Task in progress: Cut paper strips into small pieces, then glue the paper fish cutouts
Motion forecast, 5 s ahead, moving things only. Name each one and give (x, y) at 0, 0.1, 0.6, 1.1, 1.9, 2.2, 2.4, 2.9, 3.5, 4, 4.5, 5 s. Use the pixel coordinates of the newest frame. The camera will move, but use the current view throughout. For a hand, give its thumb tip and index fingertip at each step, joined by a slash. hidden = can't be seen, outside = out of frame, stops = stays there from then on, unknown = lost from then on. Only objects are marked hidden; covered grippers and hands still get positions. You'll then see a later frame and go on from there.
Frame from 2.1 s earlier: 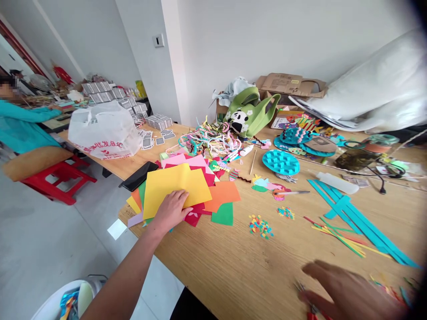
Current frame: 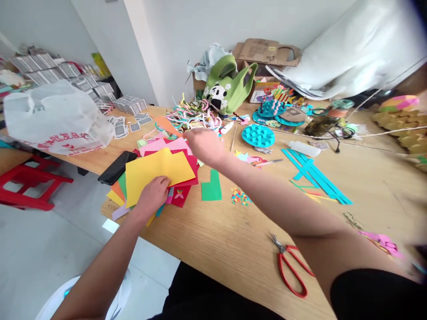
stack of colored paper sheets: (159, 176) (159, 176) (152, 178) (155, 165) (160, 168) (161, 171) (159, 174) (158, 172) (163, 171) (162, 172) (161, 167) (166, 169)
small orange paper piece: (167, 127) (170, 144) (163, 169) hidden hidden hidden hidden hidden hidden hidden hidden hidden
left hand: (166, 187)/(171, 182) (166, 187)/(171, 182) (163, 180)/(167, 174) (134, 146)/(133, 154) (147, 156)/(145, 162) (145, 160)/(147, 163) (149, 162)/(150, 164) (149, 164)/(150, 151) (151, 168)/(161, 160) (153, 171)/(161, 164) (162, 174)/(158, 160) (154, 176)/(168, 165)
right hand: (191, 139)/(187, 140) (183, 159)/(182, 160) (171, 174)/(167, 170) (176, 167)/(175, 161) (183, 165)/(177, 163) (181, 164)/(181, 164) (176, 158)/(174, 159) (164, 141)/(159, 136) (178, 162)/(180, 162) (176, 161)/(177, 162) (163, 157)/(165, 160) (180, 163)/(184, 167)

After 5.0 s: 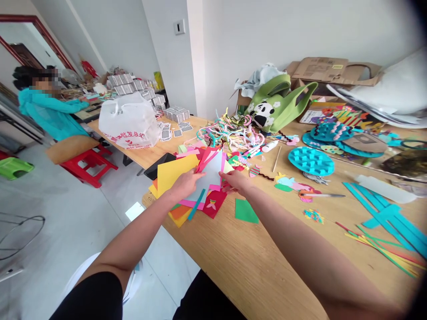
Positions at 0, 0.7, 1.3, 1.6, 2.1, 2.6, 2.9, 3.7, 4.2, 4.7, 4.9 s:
stack of colored paper sheets: (204, 176) (205, 178) (204, 177) (205, 177) (201, 173) (196, 169) (196, 171) (197, 175) (197, 175) (192, 174) (193, 173)
left hand: (193, 180)/(206, 173) (210, 197)/(207, 179) (194, 184)/(206, 162) (198, 181)/(208, 170) (189, 177)/(205, 155) (184, 172)/(196, 162) (195, 175)/(197, 163) (192, 177)/(196, 173) (189, 175)/(195, 172) (186, 171)/(192, 166) (189, 171)/(193, 169)
right hand: (218, 174)/(222, 178) (216, 183)/(217, 176) (216, 173)/(220, 177) (215, 179)/(217, 181) (215, 160)/(214, 166) (220, 172)/(216, 176) (207, 159)/(207, 161) (209, 172)/(210, 174) (207, 179)/(204, 171) (216, 178)/(211, 184) (215, 175)/(214, 179)

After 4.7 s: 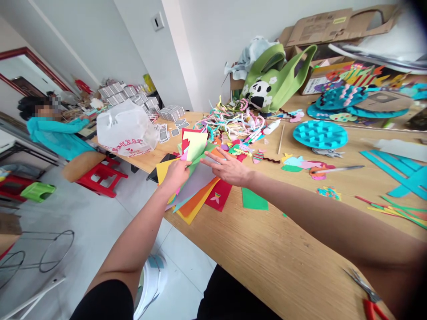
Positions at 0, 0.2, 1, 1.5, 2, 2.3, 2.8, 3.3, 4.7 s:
stack of colored paper sheets: (192, 171) (194, 169) (201, 169) (203, 169) (202, 171) (204, 167) (197, 170) (194, 165) (198, 168)
left hand: (186, 169)/(192, 163) (189, 168)/(193, 165) (198, 176)/(199, 170) (194, 173)/(197, 166) (203, 172)/(199, 167) (212, 184)/(200, 168) (187, 171)/(187, 149) (186, 171)/(192, 161) (191, 172)/(194, 161)
right hand: (217, 171)/(214, 177) (216, 168)/(215, 172) (216, 165)/(216, 164) (230, 188)/(228, 185) (230, 186)/(228, 182) (223, 164)/(219, 161) (223, 165)/(225, 161) (218, 177)/(216, 178) (216, 179)/(217, 176)

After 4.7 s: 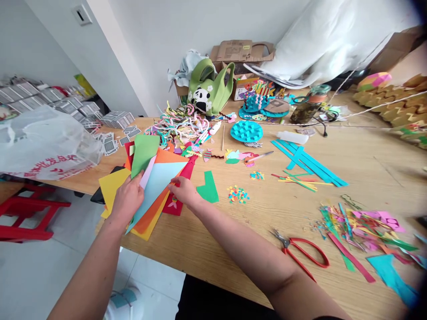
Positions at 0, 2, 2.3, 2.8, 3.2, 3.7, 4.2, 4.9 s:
stack of colored paper sheets: (148, 178) (147, 189) (152, 185) stops
L-shaped green paper piece: (208, 189) (208, 189) (208, 189) (215, 189) (214, 189) (210, 192) (210, 194) (141, 173)
left hand: (139, 184)/(143, 172) (181, 201)/(170, 178) (185, 196)/(176, 177) (217, 197)/(212, 176) (215, 202)/(208, 182) (208, 207)/(208, 197) (210, 208)/(212, 202) (151, 185)/(148, 177)

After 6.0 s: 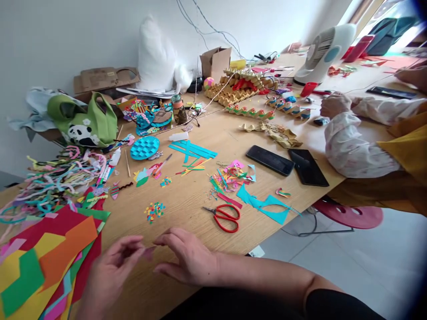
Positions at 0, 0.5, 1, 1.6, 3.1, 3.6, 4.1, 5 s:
small pink paper scrap: hidden (211, 225) (229, 174) hidden hidden hidden hidden hidden
long curved teal paper offcut: (257, 203) (257, 203) (257, 203) (257, 203) hidden hidden (225, 188) (223, 189)
right hand: (155, 270)/(154, 252) (212, 219)/(209, 224) (229, 190)/(226, 183) (241, 171)/(239, 169) unknown

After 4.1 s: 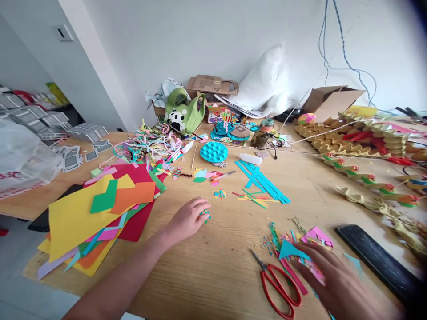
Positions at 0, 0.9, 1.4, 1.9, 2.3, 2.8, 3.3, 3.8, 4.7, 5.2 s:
pile of tiny colorful paper bits: (204, 215) (204, 215) (204, 215) (204, 215) (204, 215) (204, 215) (198, 214) (186, 207) (188, 201) (183, 206)
left hand: (208, 215)/(213, 208) (203, 214)/(211, 210) (195, 199)/(202, 200) (163, 191)/(165, 178) (166, 188)/(163, 172) (163, 182)/(165, 170) (162, 208)/(164, 193) (159, 206)/(161, 193) (159, 206)/(161, 194) unknown
right hand: (288, 260)/(283, 244) (249, 190)/(243, 184) (241, 209)/(237, 193) (210, 246)/(217, 212) (203, 254)/(215, 217) (201, 251)/(214, 216) (185, 237)/(206, 209) (171, 223)/(189, 199) (177, 212)/(190, 193) (173, 233)/(194, 205)

